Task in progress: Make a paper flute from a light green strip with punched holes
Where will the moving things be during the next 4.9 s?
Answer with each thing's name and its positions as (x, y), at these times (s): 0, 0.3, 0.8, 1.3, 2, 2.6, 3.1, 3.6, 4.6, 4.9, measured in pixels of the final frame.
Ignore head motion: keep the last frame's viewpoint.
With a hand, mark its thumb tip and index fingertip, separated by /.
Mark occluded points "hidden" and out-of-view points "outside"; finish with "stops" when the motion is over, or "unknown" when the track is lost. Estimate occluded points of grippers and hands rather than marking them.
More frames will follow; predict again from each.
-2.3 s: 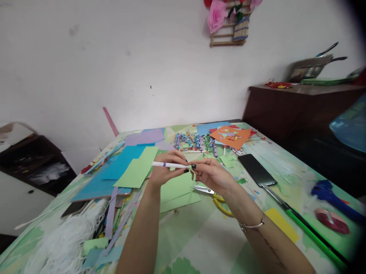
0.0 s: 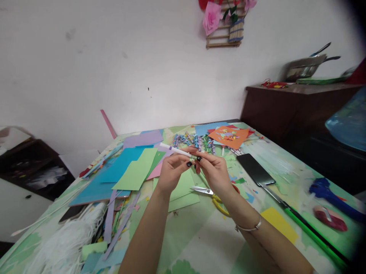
white marker pen: (180, 151) (180, 152) (178, 153) (174, 157) (183, 149) (182, 151) (186, 150) (183, 158) (184, 156) (187, 159)
left hand: (192, 163)/(194, 163) (190, 162)/(197, 154) (191, 161)/(195, 150) (190, 163)/(195, 160) (191, 161)/(194, 147) (189, 161)/(192, 156) (200, 180)/(191, 142) (185, 160)/(188, 143) (185, 160)/(190, 149) (186, 161)/(189, 150)
right hand: (199, 159)/(193, 153) (200, 161)/(193, 155) (199, 163)/(193, 158) (196, 163)/(200, 165) (202, 159)/(196, 152) (201, 160)/(192, 152) (205, 158)/(196, 151) (201, 161)/(191, 156) (197, 162)/(191, 156) (197, 164)/(192, 161)

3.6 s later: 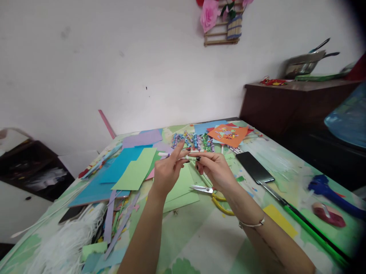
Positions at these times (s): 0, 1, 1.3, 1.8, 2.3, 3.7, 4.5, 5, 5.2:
white marker pen: (181, 157) (182, 155) (185, 158) (187, 157) (190, 158) (191, 188) (193, 183) (195, 180) (195, 179)
thin light green paper strip: (190, 158) (189, 156) (189, 159) (190, 156) (191, 159) (195, 179) (196, 174) stops
left hand: (184, 159)/(186, 142) (184, 159)/(188, 148) (184, 160)/(188, 149) (183, 157)/(187, 157) (189, 161)/(194, 157) (195, 183)/(197, 184) (197, 178)/(196, 181) (198, 179)/(194, 182) (196, 182)/(195, 182)
right hand: (199, 160)/(190, 155) (195, 161)/(189, 155) (196, 163)/(190, 160) (195, 163)/(189, 163) (201, 161)/(192, 158) (203, 168)/(198, 175) (202, 167)/(194, 160) (202, 164)/(194, 152) (199, 165)/(194, 141)

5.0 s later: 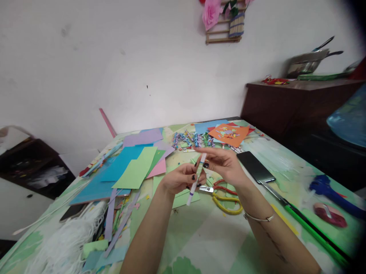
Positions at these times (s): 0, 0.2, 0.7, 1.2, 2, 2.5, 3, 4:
white marker pen: (196, 180) (197, 178) (199, 169) (203, 175) (205, 167) (202, 166) (199, 163) (199, 162)
thin light green paper strip: (199, 170) (199, 170) (200, 165) (204, 170) (205, 165) (202, 167) (199, 166) (199, 164)
left hand: (200, 179)/(195, 181) (198, 181)/(196, 182) (203, 174)/(203, 175) (205, 179)/(205, 180) (209, 170)/(202, 180) (199, 153)/(198, 178) (200, 153)/(194, 174) (201, 154)/(196, 172)
right hand: (204, 164)/(196, 151) (201, 165)/(196, 140) (203, 160)/(200, 157) (206, 165)/(203, 166) (208, 161)/(205, 160) (202, 161)/(201, 159) (200, 160)/(198, 156) (203, 154)/(201, 152)

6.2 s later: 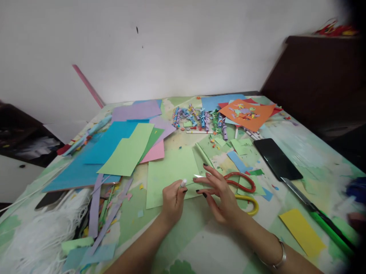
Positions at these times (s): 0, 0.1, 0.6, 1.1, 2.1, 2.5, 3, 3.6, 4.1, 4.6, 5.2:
white marker pen: (183, 184) (185, 184) (193, 198) (203, 213) (212, 212) (223, 197) (224, 164) (227, 187) stops
thin light green paper strip: hidden hidden hidden hidden (206, 244) (205, 228) (197, 218) (201, 220) (200, 209) (183, 247) (183, 247)
light green paper tube: (204, 155) (204, 155) (204, 155) (204, 155) (204, 155) (204, 155) (204, 155) (204, 155) (204, 155) (199, 147) (173, 191)
left hand: (183, 186)/(181, 199) (186, 187)/(183, 201) (193, 188)/(188, 201) (198, 191)/(190, 198) (197, 197)/(198, 184) (197, 197)/(196, 190) (190, 189)/(188, 179) (191, 192)/(188, 188) (178, 185)/(177, 181) (175, 181)/(178, 172) (184, 211)/(178, 201)
right hand: (210, 195)/(207, 176) (210, 197)/(205, 180) (208, 195)/(202, 177) (199, 196)/(200, 199) (214, 184)/(208, 182) (229, 174)/(218, 172) (233, 168)/(228, 164) (208, 187)/(204, 180) (223, 171)/(219, 166) (208, 163)/(205, 162) (202, 213)/(187, 210)

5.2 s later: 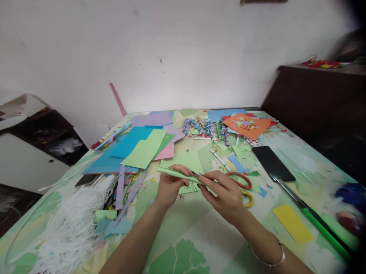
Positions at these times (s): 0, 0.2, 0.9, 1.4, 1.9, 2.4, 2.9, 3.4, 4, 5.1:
light green paper tube: (183, 177) (185, 175) (195, 174) (199, 180) (200, 182) (207, 198) (197, 181) (188, 173) (189, 171) (137, 169)
scissors with red and yellow handles: (229, 184) (229, 184) (229, 184) (229, 184) (229, 184) (229, 184) (223, 183) (227, 174) (242, 158) (245, 164)
left hand: (192, 181)/(188, 176) (193, 180)/(189, 172) (186, 169)/(172, 158) (196, 177)/(185, 166) (195, 176)/(185, 165) (198, 179)/(190, 166) (180, 163)/(179, 158) (173, 157)/(172, 156) (184, 164)/(179, 158) (148, 163)/(145, 161)
right hand: (204, 185)/(195, 178) (206, 185)/(198, 177) (206, 180)/(200, 176) (206, 182)/(198, 181) (205, 182)/(198, 185) (201, 182)/(200, 192) (239, 192)/(233, 184) (243, 188)/(242, 182) (232, 164)/(230, 165) (226, 176)/(226, 173)

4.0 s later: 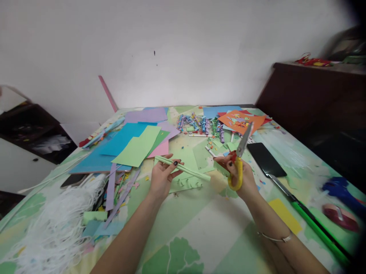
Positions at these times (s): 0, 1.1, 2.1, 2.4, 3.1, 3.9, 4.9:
light green paper tube: (183, 168) (126, 168) (188, 168) (188, 167) (161, 153) (156, 152) (160, 155)
scissors with red and yellow handles: (237, 155) (237, 161) (223, 170) (223, 172) (207, 181) stops
left hand: (178, 162)/(173, 156) (139, 162)/(136, 159) (199, 171)/(199, 175) (199, 171)/(199, 172) (172, 158)/(175, 158) (165, 155)/(167, 155) (167, 154)/(168, 156)
right hand: (226, 161)/(225, 161) (221, 173)/(221, 170) (207, 185)/(208, 185) (208, 182)/(209, 182) (205, 193)/(219, 190) (204, 191)/(215, 191) (204, 190)/(212, 187)

